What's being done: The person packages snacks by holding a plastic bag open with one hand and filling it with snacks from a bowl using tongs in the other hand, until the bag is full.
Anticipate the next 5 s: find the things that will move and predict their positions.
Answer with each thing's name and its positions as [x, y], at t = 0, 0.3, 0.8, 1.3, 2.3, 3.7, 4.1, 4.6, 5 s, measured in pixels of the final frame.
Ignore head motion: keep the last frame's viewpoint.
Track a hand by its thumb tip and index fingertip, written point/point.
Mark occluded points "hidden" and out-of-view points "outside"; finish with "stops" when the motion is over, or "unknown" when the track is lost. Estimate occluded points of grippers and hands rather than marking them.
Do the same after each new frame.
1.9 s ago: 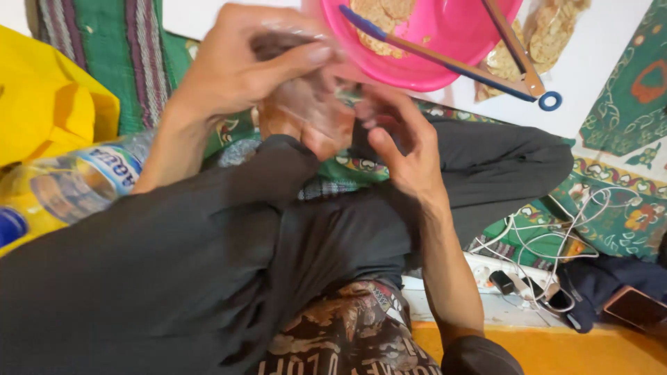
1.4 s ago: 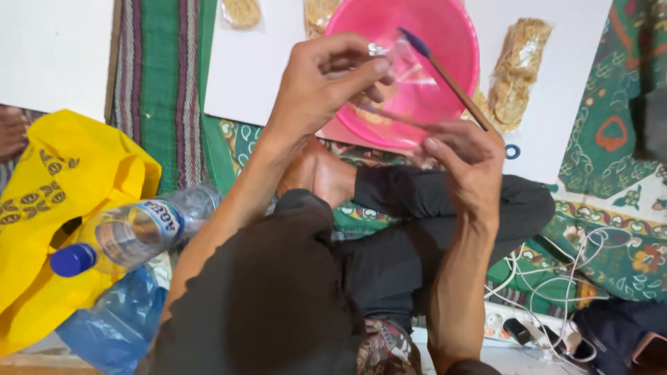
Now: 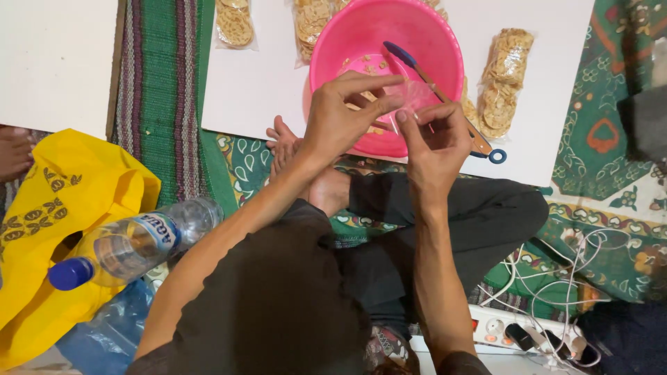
clear plastic bag: [410, 101] [425, 86] [398, 101] [407, 76] [323, 89] [325, 97] [334, 99] [354, 114] [359, 124]
blue-tipped metal tongs: [438, 102] [438, 102] [438, 102] [438, 102] [424, 109] [452, 118] [498, 120] [518, 128] [500, 124]
round tan snack chip: hidden hidden hidden hidden hidden [373, 86] [376, 74] [383, 120] hidden
left hand: [408, 105]/[403, 81] [393, 90]/[392, 89] [399, 121]/[381, 97] [388, 110]/[383, 97] [329, 97]/[317, 88] [341, 98]/[332, 93] [340, 104]/[337, 91] [360, 117]/[362, 104] [370, 128]/[374, 122]
right hand: [399, 110]/[421, 123] [399, 110]/[414, 118] [411, 123]/[413, 113] [413, 102]/[422, 95] [401, 143]/[445, 87] [441, 131]/[453, 125] [482, 126]/[497, 108] [519, 148]/[527, 107] [493, 137]/[501, 105]

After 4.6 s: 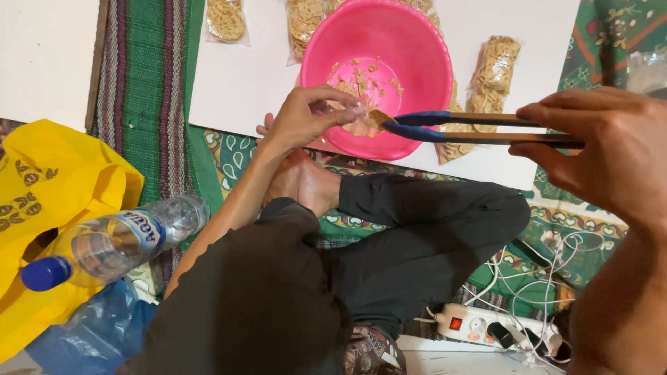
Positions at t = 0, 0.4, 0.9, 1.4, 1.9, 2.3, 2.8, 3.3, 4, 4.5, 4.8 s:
clear plastic bag: [349, 111] [355, 121] [353, 118] [373, 124] [325, 84] [308, 87] [315, 93] stops
blue-tipped metal tongs: [511, 128] [494, 124] [500, 122] [488, 122] [496, 87] [436, 109] [433, 88] [430, 97] [433, 94] [449, 101] [454, 107]
round tan snack chip: [379, 118] hidden hidden hidden hidden [301, 117] [307, 120] stops
round tan snack chip: hidden hidden hidden hidden hidden hidden [350, 71] [350, 71] [355, 85] [359, 103] [361, 69]
left hand: [356, 114]/[358, 102] [365, 126]/[369, 119] [365, 126]/[364, 114] [376, 144]/[392, 108] [325, 96]/[320, 72] [313, 88]/[305, 80] [319, 98]/[312, 93] [324, 101]/[323, 92] [320, 100]/[321, 92] [319, 99]/[323, 89] [319, 98]/[315, 99]
right hand: [510, 148]/[519, 109] [486, 137]/[494, 106] [497, 135]/[506, 105] [485, 136]/[487, 104] [487, 112]/[513, 76] [421, 129]/[438, 96] [415, 103]/[441, 72] [411, 108]/[435, 96] [430, 101]/[434, 103] [438, 112]/[450, 107] [445, 121]/[454, 113]

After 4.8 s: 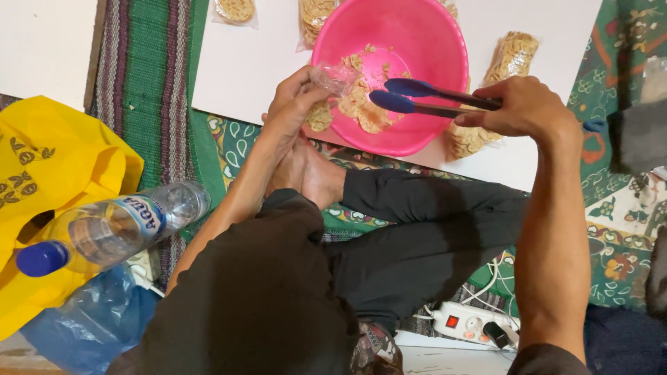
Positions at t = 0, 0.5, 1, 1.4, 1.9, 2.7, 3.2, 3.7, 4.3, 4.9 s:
blue-tipped metal tongs: [469, 106] [449, 117] [461, 102] [450, 96] [454, 85] [437, 79] [424, 92] [450, 92] [455, 113] [444, 103]
round tan snack chip: [372, 117] [372, 117] [372, 117] [372, 117] [372, 117] [370, 61] [369, 58] [368, 46] [367, 89] [361, 85]
left hand: [332, 89]/[327, 90] [333, 93]/[335, 78] [331, 95]/[334, 82] [335, 92]/[333, 84] [334, 94]/[335, 83] [337, 96]/[336, 83] [331, 93]/[334, 82] stops
right hand: [460, 120]/[469, 112] [433, 136]/[462, 114] [440, 117]/[484, 99] [434, 102]/[470, 107] [445, 92]/[471, 97] [440, 84]/[442, 89] [424, 108]/[422, 106] [443, 97]/[458, 105] [445, 127]/[462, 111] [432, 110]/[446, 98]

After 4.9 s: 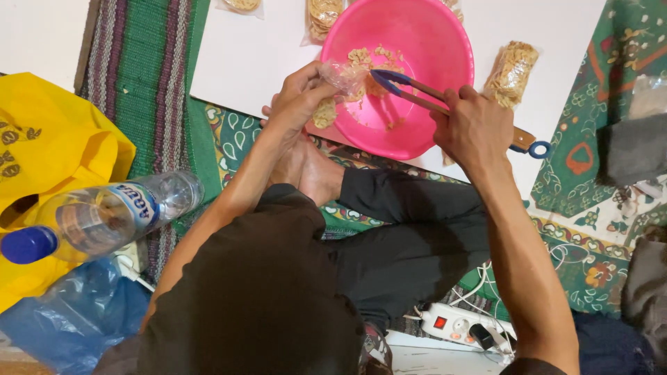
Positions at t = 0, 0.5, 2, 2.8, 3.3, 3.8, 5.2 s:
blue-tipped metal tongs: [448, 107] [428, 102] [432, 88] [436, 105] [434, 102] [428, 95] [449, 128]
round tan snack chip: [374, 84] [376, 87] [384, 86] [384, 86] [384, 86] [367, 70] [353, 70]
left hand: [343, 87]/[345, 75] [342, 87]/[345, 77] [339, 85]/[338, 84] [347, 83]/[343, 75] [348, 83]/[344, 75] [351, 82]/[349, 74] [355, 94]/[357, 87]
right hand: [436, 114]/[451, 103] [428, 104]/[443, 116] [422, 100]/[441, 85] [426, 120]/[435, 103] [425, 121]/[435, 98] [420, 108]/[432, 97] [455, 152]/[465, 123]

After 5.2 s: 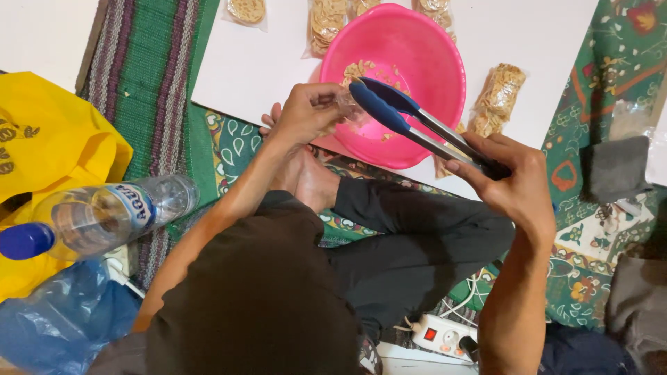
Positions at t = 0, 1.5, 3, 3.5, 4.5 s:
clear plastic bag: [340, 104] [335, 91] [331, 87] [330, 88] [373, 105]
blue-tipped metal tongs: [443, 141] [470, 127] [409, 123] [434, 120] [498, 139]
small tan snack chip piece: hidden hidden [358, 85] [360, 64] [393, 107]
left hand: [355, 106]/[356, 99] [338, 90]/[349, 85] [332, 87]/[339, 74] [337, 90]/[343, 77] [379, 106]/[383, 97]
right hand: [448, 163]/[458, 136] [460, 142]/[481, 138] [399, 133]/[413, 130] [437, 135]/[443, 127] [508, 158]/[522, 127]

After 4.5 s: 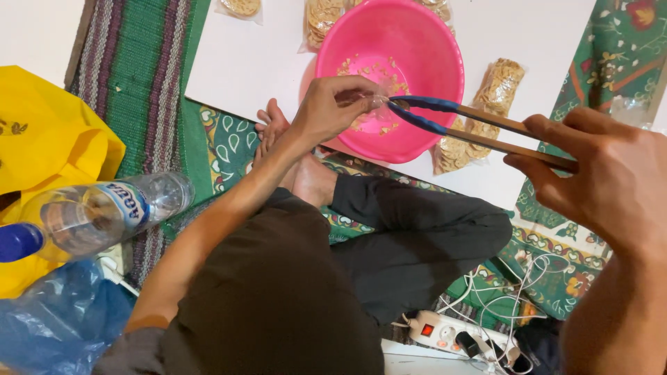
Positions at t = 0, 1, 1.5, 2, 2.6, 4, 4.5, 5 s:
clear plastic bag: [373, 101] [366, 92] [342, 74] [312, 59] [315, 64] [324, 76] [288, 53] [339, 88]
blue-tipped metal tongs: [500, 135] [511, 120] [503, 117] [452, 107] [403, 105] [397, 110] [391, 111] [391, 116]
small tan snack chip piece: [394, 103] [394, 84] hidden hidden hidden hidden hidden hidden
left hand: [379, 102]/[384, 93] [367, 88]/[364, 71] [342, 79]/[342, 59] [328, 72]/[322, 35] [329, 81]/[330, 68] [332, 82]/[338, 72] [302, 65]/[306, 51] [149, 138]/[157, 87]
right hand: [510, 155]/[524, 123] [516, 154]/[550, 110] [501, 147]/[533, 128] [439, 119]/[460, 106] [397, 116]/[414, 105] [391, 121]/[409, 109] [388, 123]/[402, 118] [388, 130]/[399, 129]

